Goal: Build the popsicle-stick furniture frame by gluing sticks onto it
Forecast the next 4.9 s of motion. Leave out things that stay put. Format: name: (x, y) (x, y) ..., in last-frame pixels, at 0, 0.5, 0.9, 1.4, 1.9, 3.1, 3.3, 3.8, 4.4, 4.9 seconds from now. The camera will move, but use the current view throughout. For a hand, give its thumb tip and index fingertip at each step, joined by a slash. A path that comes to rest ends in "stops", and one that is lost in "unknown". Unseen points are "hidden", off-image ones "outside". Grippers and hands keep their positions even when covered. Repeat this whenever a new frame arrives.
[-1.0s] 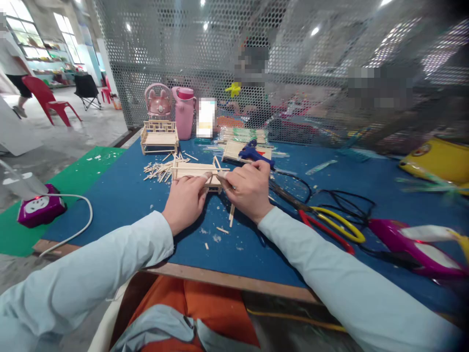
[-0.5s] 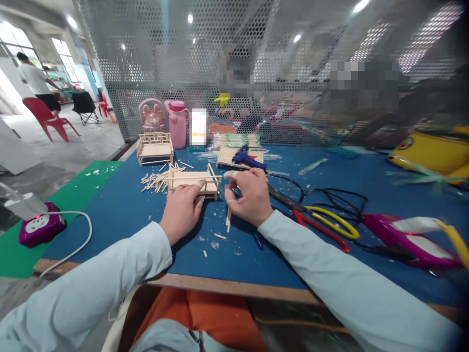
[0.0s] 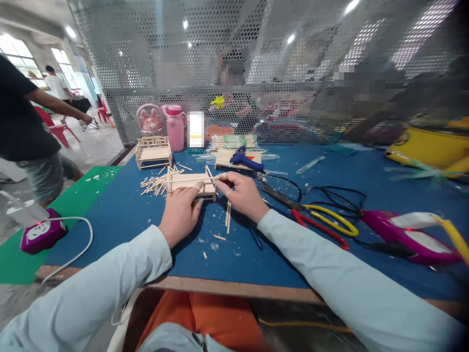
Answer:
left hand: (200, 201)/(203, 184) (200, 200)/(201, 186) (200, 201)/(203, 184) (195, 201)/(194, 188) (143, 147)/(129, 129) (179, 191)/(170, 171) (201, 207)/(202, 200) (221, 213)/(210, 214) (197, 191)/(199, 191) (194, 189)/(197, 188)
right hand: (217, 182)/(215, 185) (222, 186)/(215, 177) (217, 182)/(215, 184) (247, 163)/(253, 166) (269, 157)/(282, 136) (245, 178)/(239, 181) (249, 187)/(250, 190) (262, 208)/(271, 214) (264, 202)/(263, 200) (263, 201)/(262, 201)

